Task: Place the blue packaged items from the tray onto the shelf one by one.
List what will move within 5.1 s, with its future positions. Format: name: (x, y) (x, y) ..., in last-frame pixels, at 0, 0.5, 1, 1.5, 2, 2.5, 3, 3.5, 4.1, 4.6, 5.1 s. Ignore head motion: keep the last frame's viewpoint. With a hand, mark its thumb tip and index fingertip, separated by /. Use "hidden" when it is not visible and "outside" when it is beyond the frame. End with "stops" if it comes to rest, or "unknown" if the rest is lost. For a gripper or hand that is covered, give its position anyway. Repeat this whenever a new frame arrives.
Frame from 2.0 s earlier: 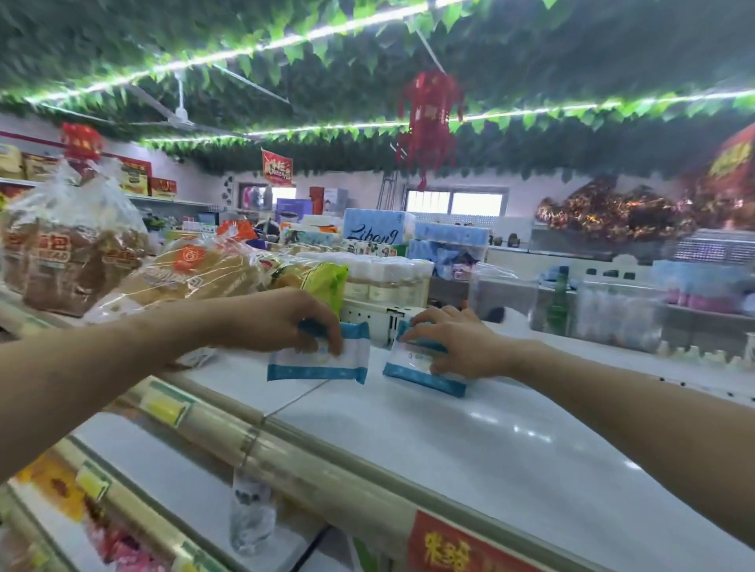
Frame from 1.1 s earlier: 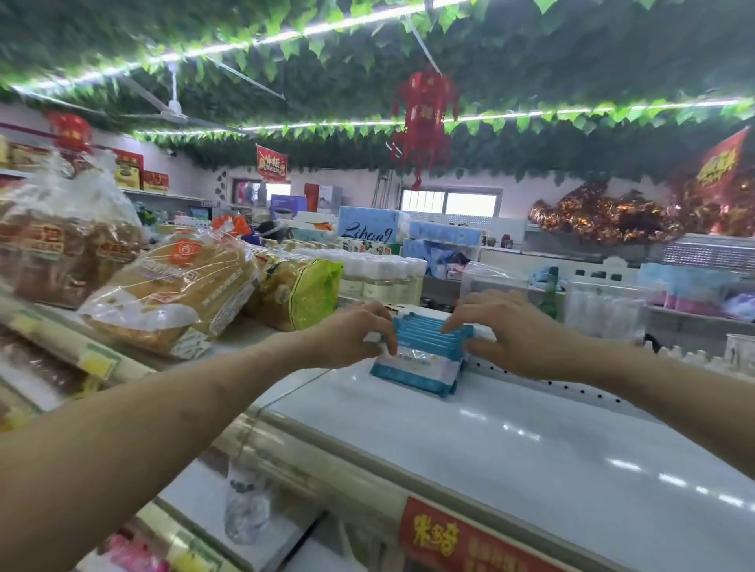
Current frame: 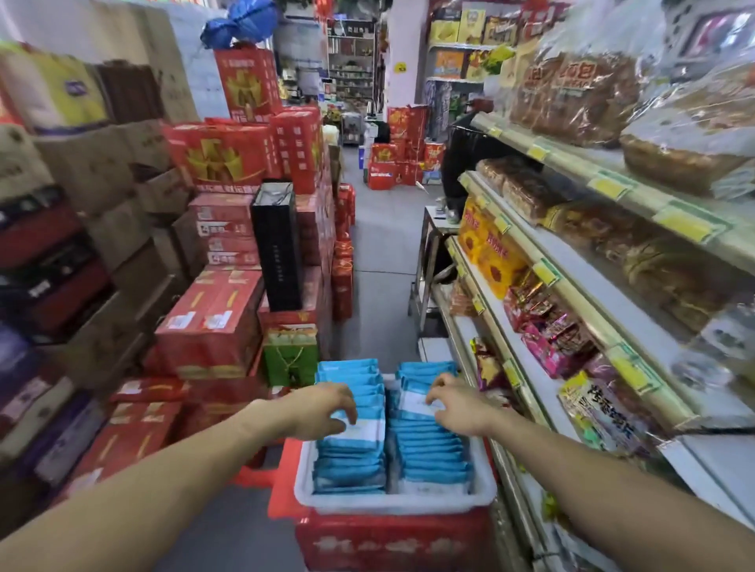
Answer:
blue and white wipes packet: (353, 429) (357, 437) (428, 297) (732, 185) outside outside outside outside hidden hidden hidden
blue and white wipes packet: (422, 403) (425, 405) (518, 317) outside outside outside hidden hidden hidden hidden hidden
blue and white wipes packet: hidden hidden (432, 389) (432, 389) (432, 389) (432, 389) (432, 389) (432, 389) (432, 389) (432, 389) (426, 403)
left hand: (340, 425)/(348, 423) (334, 436)/(354, 442) (412, 291)/(446, 298) (712, 179)/outside outside outside outside outside (678, 187)/(692, 187) (347, 364)/(354, 352) (336, 431)/(350, 427)
right hand: (436, 417)/(429, 406) (451, 415)/(432, 411) (545, 315)/(517, 309) outside outside outside outside unknown

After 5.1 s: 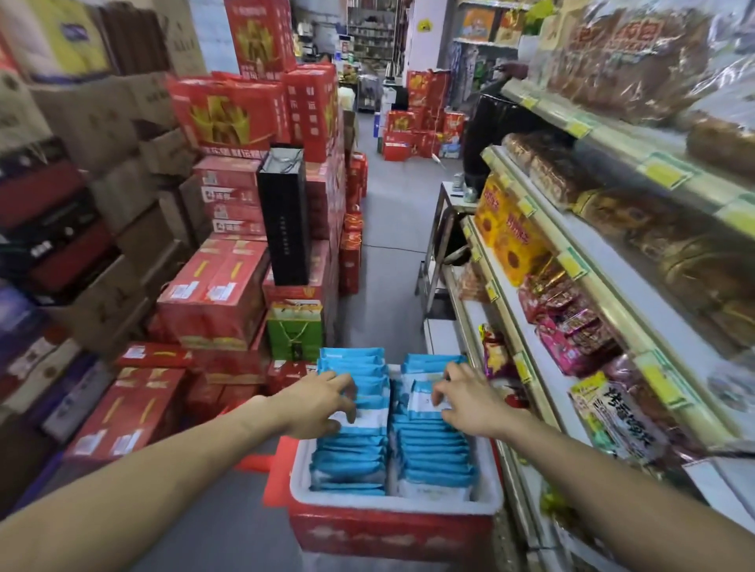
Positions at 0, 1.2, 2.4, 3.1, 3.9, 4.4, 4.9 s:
blue and white wipes packet: (357, 419) outside outside outside hidden hidden hidden
blue and white wipes packet: (433, 401) outside outside hidden hidden hidden hidden
left hand: (335, 425)/(350, 420) outside outside outside (460, 241)/(484, 220) (331, 399)/(345, 397) (341, 404)/(360, 411)
right hand: (442, 411)/(434, 402) outside outside unknown

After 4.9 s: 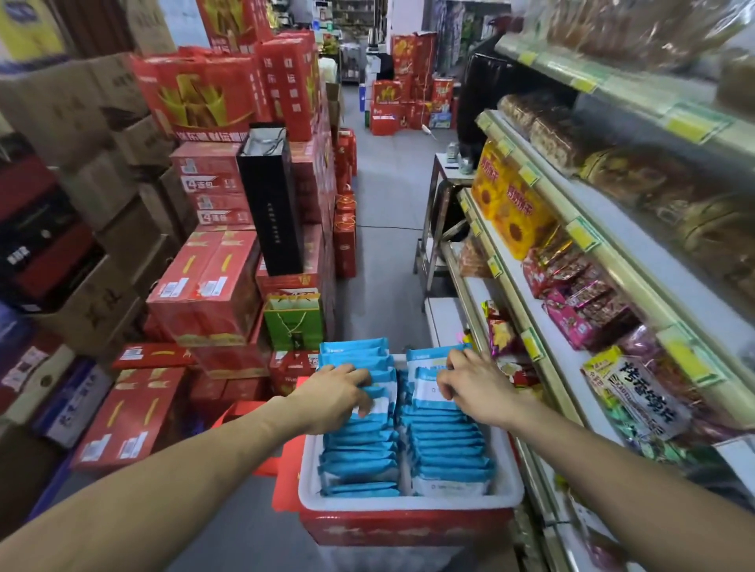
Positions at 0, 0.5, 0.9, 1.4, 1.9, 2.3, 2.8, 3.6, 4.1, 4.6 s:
blue and white wipes packet: (363, 403) (455, 305) outside hidden hidden hidden hidden hidden hidden hidden
blue and white wipes packet: (439, 389) (544, 323) hidden hidden hidden hidden hidden hidden hidden hidden
left hand: (346, 403)/(366, 408) (456, 290)/(473, 300) outside unknown
right hand: (458, 393)/(450, 395) (587, 321)/(551, 320) unknown

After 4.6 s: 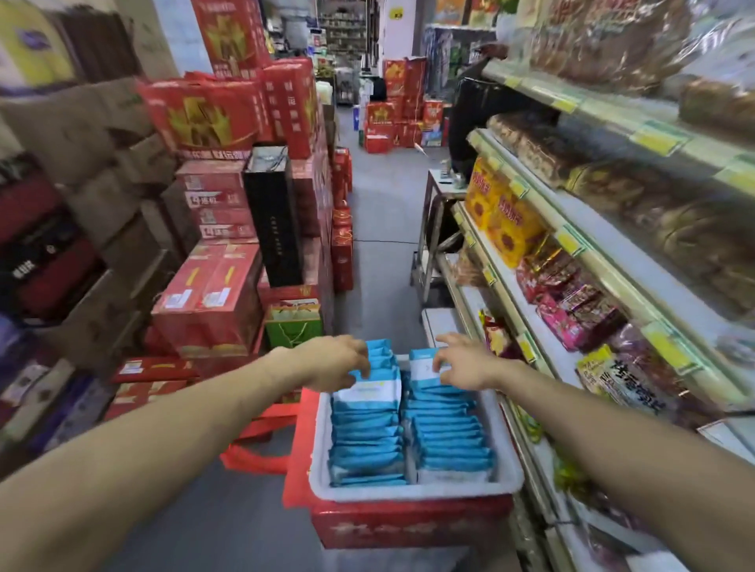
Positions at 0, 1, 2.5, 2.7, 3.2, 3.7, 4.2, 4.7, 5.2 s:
blue and white wipes packet: (366, 392) (415, 306) hidden hidden hidden hidden hidden hidden hidden
blue and white wipes packet: (433, 368) (519, 312) hidden hidden hidden hidden hidden hidden hidden
left hand: (350, 380)/(360, 377) (405, 299)/(441, 301) unknown
right hand: (439, 377)/(433, 370) (544, 308)/(504, 306) unknown

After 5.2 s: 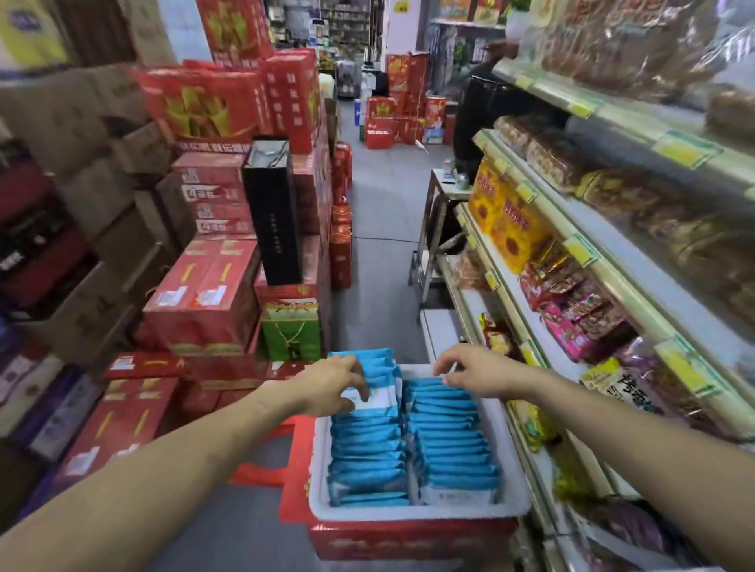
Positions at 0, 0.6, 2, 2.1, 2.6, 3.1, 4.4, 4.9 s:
blue and white wipes packet: (367, 400) (323, 369) outside outside hidden hidden hidden hidden
blue and white wipes packet: hidden (363, 386) outside outside hidden hidden hidden hidden
left hand: (350, 407)/(364, 398) (311, 367)/(332, 364) (743, 138)/outside outside unknown
right hand: (443, 378)/(435, 376) (393, 373)/(376, 367) outside outside unknown

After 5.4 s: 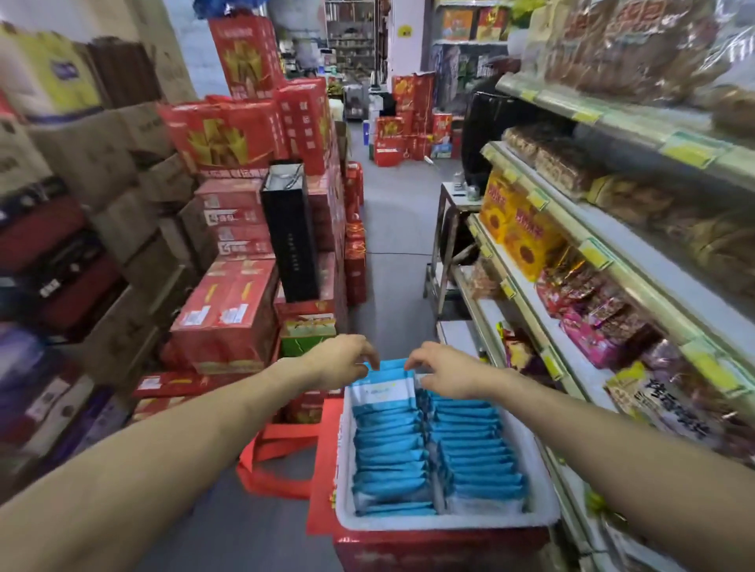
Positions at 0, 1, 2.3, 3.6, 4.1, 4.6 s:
blue and white wipes packet: (383, 392) (382, 407) (606, 222) hidden hidden hidden
blue and white wipes packet: hidden (379, 376) outside hidden hidden hidden
left hand: (358, 371)/(371, 372) (356, 404)/(382, 414) (595, 208)/(652, 214) unknown
right hand: (422, 378)/(409, 368) (406, 365)/(378, 377) outside unknown

